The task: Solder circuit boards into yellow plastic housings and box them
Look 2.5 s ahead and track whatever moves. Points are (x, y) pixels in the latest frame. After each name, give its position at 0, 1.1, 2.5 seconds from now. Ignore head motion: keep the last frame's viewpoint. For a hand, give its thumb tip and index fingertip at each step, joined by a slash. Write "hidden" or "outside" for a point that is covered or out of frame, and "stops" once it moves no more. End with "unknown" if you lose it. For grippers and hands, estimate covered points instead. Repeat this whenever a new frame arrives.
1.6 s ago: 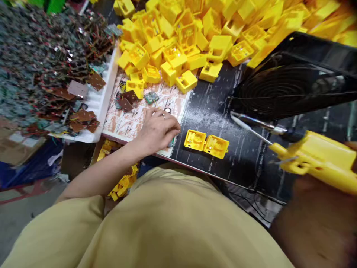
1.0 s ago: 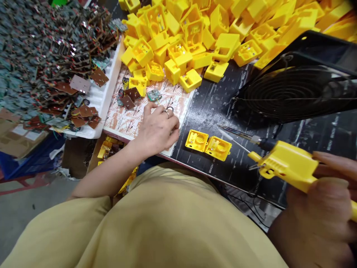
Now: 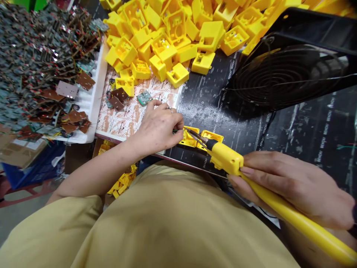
yellow soldering gun: (245, 177) (248, 136) (265, 184)
yellow plastic housing: (211, 140) (209, 142) (192, 122)
left hand: (179, 129)/(177, 132) (153, 110)/(150, 122) (176, 133)/(176, 134)
right hand: (228, 174)/(237, 176) (209, 151)/(213, 141) (249, 186)/(265, 166)

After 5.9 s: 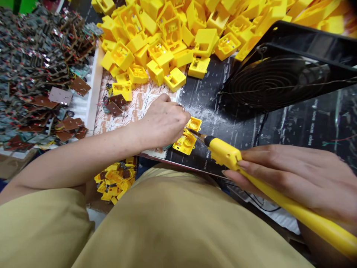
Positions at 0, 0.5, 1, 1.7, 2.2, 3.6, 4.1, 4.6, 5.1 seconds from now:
yellow soldering gun: (245, 171) (261, 165) (264, 157) (268, 162) (246, 162) hidden hidden (297, 150) (218, 128)
yellow plastic housing: (184, 143) (184, 143) (184, 143) (184, 143) (184, 143) (176, 149) hidden hidden hidden
yellow plastic housing: (193, 125) (193, 125) (193, 125) (193, 125) (193, 125) (181, 129) hidden hidden hidden
yellow plastic housing: hidden hidden hidden hidden hidden hidden hidden (203, 127) (191, 138)
yellow plastic housing: (122, 90) (122, 90) (122, 90) (122, 90) (122, 90) (122, 90) (122, 90) (122, 90) (154, 117)
left hand: (180, 124)/(177, 127) (182, 123)/(178, 126) (163, 135)/(168, 129) (182, 116)/(182, 117) (180, 117)/(179, 118) (167, 158)/(179, 146) unknown
right hand: (232, 173)/(244, 174) (241, 162)/(252, 157) (247, 154)/(261, 138) (251, 159)/(269, 139) (227, 160)/(236, 161) unknown

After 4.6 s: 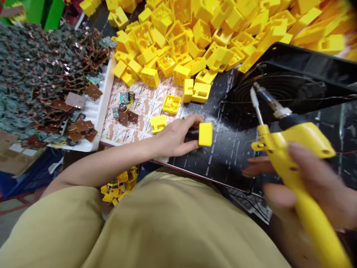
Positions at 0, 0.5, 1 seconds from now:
yellow soldering gun: (293, 160) (219, 136) (229, 141)
yellow plastic housing: (205, 134) (193, 144) (206, 147)
yellow plastic housing: (158, 124) (157, 123) (170, 138)
left hand: (199, 143)/(205, 126) (165, 137)/(166, 118) (172, 131)/(174, 119)
right hand: (249, 171)/(252, 147) (190, 159)/(197, 140) (202, 162)/(206, 142)

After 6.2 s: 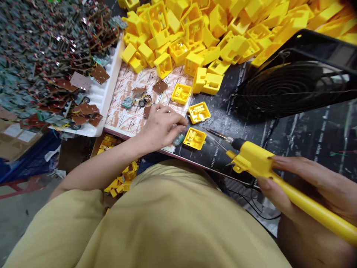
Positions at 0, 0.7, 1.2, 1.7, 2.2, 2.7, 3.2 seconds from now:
yellow soldering gun: (271, 175) (257, 178) (249, 179) (279, 149) (222, 87) (258, 101) (232, 102)
yellow plastic housing: (199, 112) (199, 112) (199, 112) (199, 112) (201, 110) (216, 122) (214, 121)
yellow plastic housing: (181, 94) (181, 94) (181, 94) (181, 94) (182, 93) (196, 120) (196, 120)
left hand: (183, 127)/(183, 128) (187, 131)/(184, 134) (188, 132)/(185, 135) (187, 132)/(184, 135) (178, 99)/(179, 93) (173, 93)/(178, 92) (170, 94)/(171, 95)

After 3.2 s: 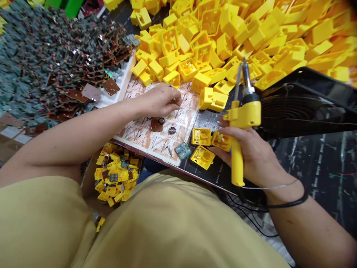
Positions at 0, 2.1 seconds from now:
yellow soldering gun: (241, 125) (269, 182)
yellow plastic housing: (222, 140) (231, 139)
left hand: (177, 108)/(178, 109) (191, 129)/(190, 131)
right hand: (212, 148)/(216, 133) (250, 177)/(262, 183)

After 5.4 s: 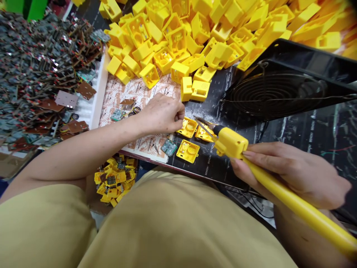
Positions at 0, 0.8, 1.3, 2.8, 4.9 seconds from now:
yellow soldering gun: (250, 164) (244, 161) hidden (225, 110) (209, 89)
brown-backed circuit board with wires: hidden hidden hidden (137, 125) (142, 74)
left hand: (178, 120)/(177, 122) (177, 120)/(178, 122) (177, 120)/(176, 122) (120, 97)/(121, 100) (88, 46)/(116, 50)

